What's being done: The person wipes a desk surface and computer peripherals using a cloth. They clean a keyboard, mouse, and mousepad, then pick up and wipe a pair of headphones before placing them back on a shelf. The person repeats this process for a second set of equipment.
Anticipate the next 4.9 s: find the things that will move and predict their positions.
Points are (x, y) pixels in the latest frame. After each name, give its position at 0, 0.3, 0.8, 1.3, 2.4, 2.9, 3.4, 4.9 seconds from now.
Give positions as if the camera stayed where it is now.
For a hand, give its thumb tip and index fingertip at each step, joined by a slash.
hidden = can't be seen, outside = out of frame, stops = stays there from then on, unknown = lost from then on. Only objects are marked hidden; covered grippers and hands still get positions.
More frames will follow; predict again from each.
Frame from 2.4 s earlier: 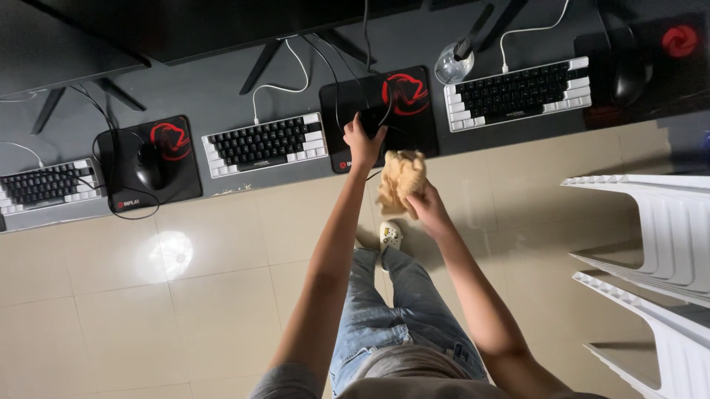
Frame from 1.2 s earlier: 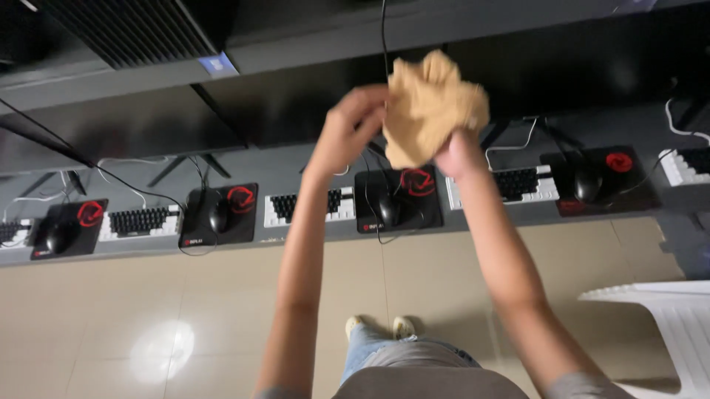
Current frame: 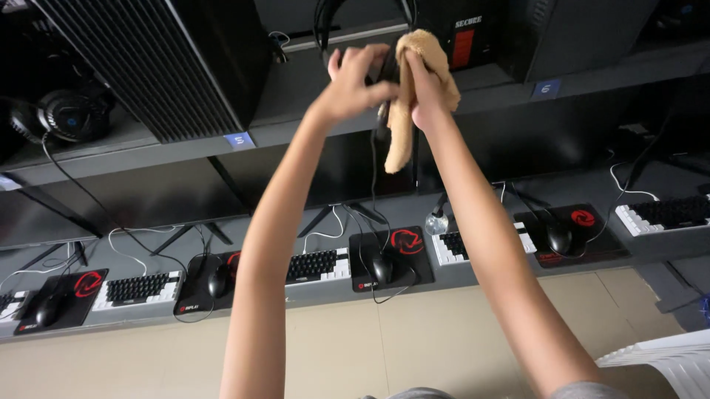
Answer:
tan cleaning cloth: (424, 80) (415, 99) (372, 205) (364, 294) (445, 302) (439, 291) (428, 300) (425, 289)
black headset with microphone: (364, 39) (347, 86) (301, 190) (293, 237) (390, 276) (411, 336) (392, 295) (433, 264)
left hand: (394, 91)/(383, 52) (387, 142)/(377, 108) (330, 193)/(339, 166) (295, 241)/(286, 208) (388, 271)/(388, 262) (407, 316)/(412, 309) (345, 284)/(363, 291) (378, 298)/(373, 261)
right hand: (412, 52)/(402, 51) (391, 100)/(385, 86) (331, 207)/(346, 170) (334, 280)/(346, 257) (404, 313)/(421, 290) (405, 285)/(413, 271) (457, 286)/(439, 281) (396, 295)/(398, 276)

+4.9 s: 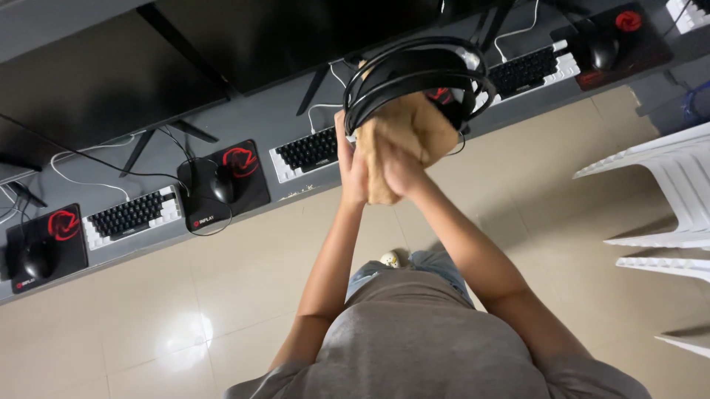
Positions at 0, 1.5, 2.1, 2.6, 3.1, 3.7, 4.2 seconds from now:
tan cleaning cloth: (406, 135) (411, 138) (437, 126) (484, 107) (413, 154) (392, 156) (421, 169)
black headset with microphone: (419, 89) (392, 89) (374, 137) (365, 117) (440, 106) (416, 95) (471, 138)
left hand: (367, 142)/(350, 107) (341, 139)/(348, 121) (349, 144)/(379, 136) (335, 144)/(354, 136) (378, 146)/(376, 130) (373, 142)/(388, 125) (398, 153)/(408, 138)
right hand: (378, 148)/(375, 129) (399, 149)/(428, 121) (450, 121)/(438, 117) (501, 117)/(491, 96) (393, 147)/(397, 125) (366, 179)/(374, 163) (397, 151)/(407, 136)

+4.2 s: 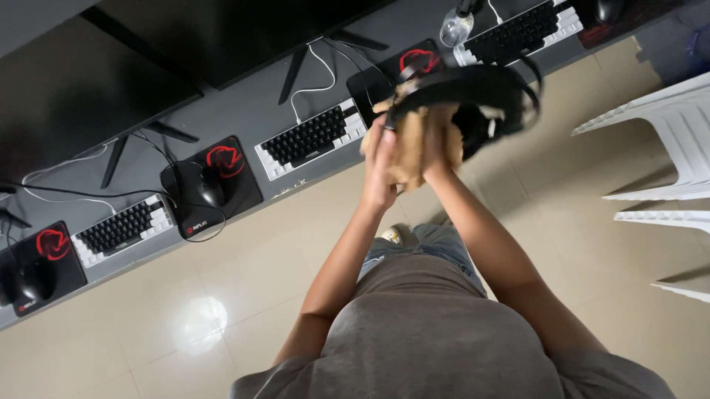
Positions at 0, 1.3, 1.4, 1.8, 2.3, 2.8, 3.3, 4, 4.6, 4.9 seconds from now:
tan cleaning cloth: (413, 142) (402, 121) (404, 117) (395, 127) (418, 130) (399, 139) (406, 154) (412, 156) (414, 179) (422, 186)
black headset with microphone: (464, 105) (385, 143) (389, 138) (385, 139) (398, 151) (395, 154) (392, 162) (399, 186) (388, 162) (387, 151)
left hand: (385, 130)/(395, 112) (390, 154)/(372, 129) (390, 157)/(374, 130) (387, 158)/(373, 131) (392, 167)/(381, 144) (403, 172)/(389, 144) (398, 181)/(380, 155) (400, 165)/(381, 134) (362, 178)/(351, 145) (354, 152)/(343, 125)
right hand: (386, 125)/(395, 107) (399, 125)/(399, 101) (396, 131)/(396, 109) (387, 154)/(380, 136) (410, 141)/(413, 119) (396, 152)/(400, 132) (400, 147)/(396, 133) (388, 171)/(393, 141) (432, 130)/(407, 129) (439, 140)/(402, 140)

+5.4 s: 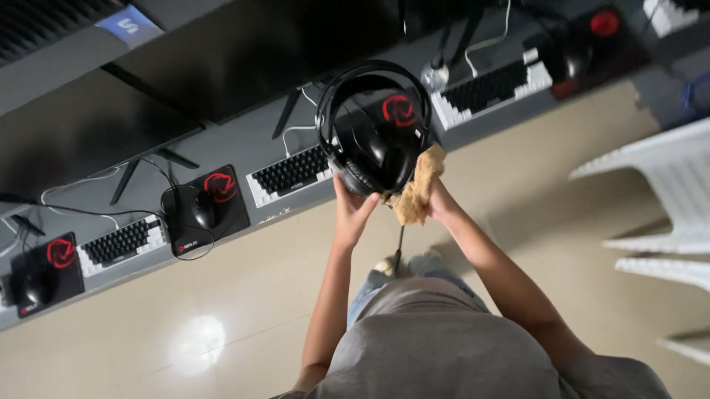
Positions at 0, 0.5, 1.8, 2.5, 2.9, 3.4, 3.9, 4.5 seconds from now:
tan cleaning cloth: (418, 186) (412, 107) outside outside (455, 9) (512, 106) (473, 138) (450, 139)
black headset with microphone: (375, 131) (337, 42) outside outside outside hidden hidden hidden
left hand: (378, 198)/(342, 167) (336, 119)/(295, 84) outside outside (428, 17)/outside (487, 91)/(483, 88) (464, 109)/(460, 114) (389, 119)/(399, 124)
right hand: (427, 165)/(404, 163) (399, 126)/(396, 113) outside outside (440, 6)/outside (502, 88)/(504, 77) (509, 153)/(512, 148) (510, 148)/(509, 135)

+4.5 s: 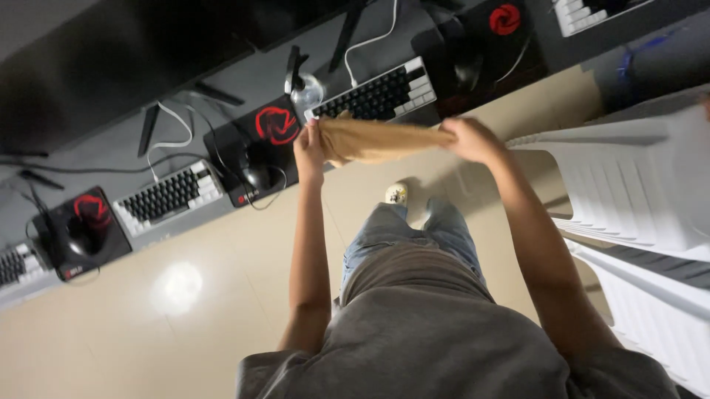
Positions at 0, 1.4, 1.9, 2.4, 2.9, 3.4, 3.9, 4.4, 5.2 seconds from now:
tan cleaning cloth: (377, 140) (400, 109) (427, 119) (409, 128) (409, 131) (387, 131) (402, 120) (393, 113) (385, 104)
left hand: (310, 121)/(325, 122) (353, 155)/(347, 151) (359, 155)/(353, 148) (348, 158)/(355, 152) (337, 164)/(343, 154) (338, 158)/(328, 152) (358, 134)/(332, 122) (350, 135)/(319, 123) (354, 134)/(318, 118)
right hand: (439, 149)/(440, 133) (469, 105)/(459, 93) (382, 163)/(360, 148) (357, 142)/(348, 119) (374, 170)/(355, 159) (338, 146)/(327, 125) (364, 151)/(352, 123) (361, 141)/(348, 114) (370, 94)/(371, 73)

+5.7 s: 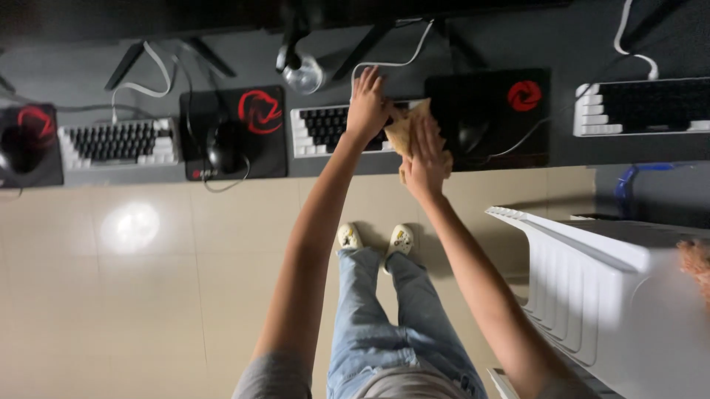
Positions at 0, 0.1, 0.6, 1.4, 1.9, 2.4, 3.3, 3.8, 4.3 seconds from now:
tan cleaning cloth: (413, 133) (417, 144) (430, 102) (411, 64) (400, 63) (389, 82) (413, 84) (424, 52) (494, 105)
white keyboard cable: (397, 63) (403, 65) (422, 56) (400, 69) (415, 16) (423, 18) (426, 6) (411, 11) (373, 65)
left hand: (389, 101)/(384, 73) (398, 89)/(398, 64) (405, 91)/(402, 90) (396, 94)/(394, 95) (385, 67)/(377, 46) (416, 37)/(415, 31) (417, 14)/(417, 9) (386, 27)/(393, 15) (402, 64)/(411, 63)
right hand: (404, 156)/(412, 126) (413, 156)/(421, 133) (449, 98)/(438, 80) (419, 17)/(421, 14) (390, 70)/(390, 67) (381, 83)/(386, 82) (374, 67)/(380, 60) (428, 53)/(427, 46) (492, 122)/(511, 83)

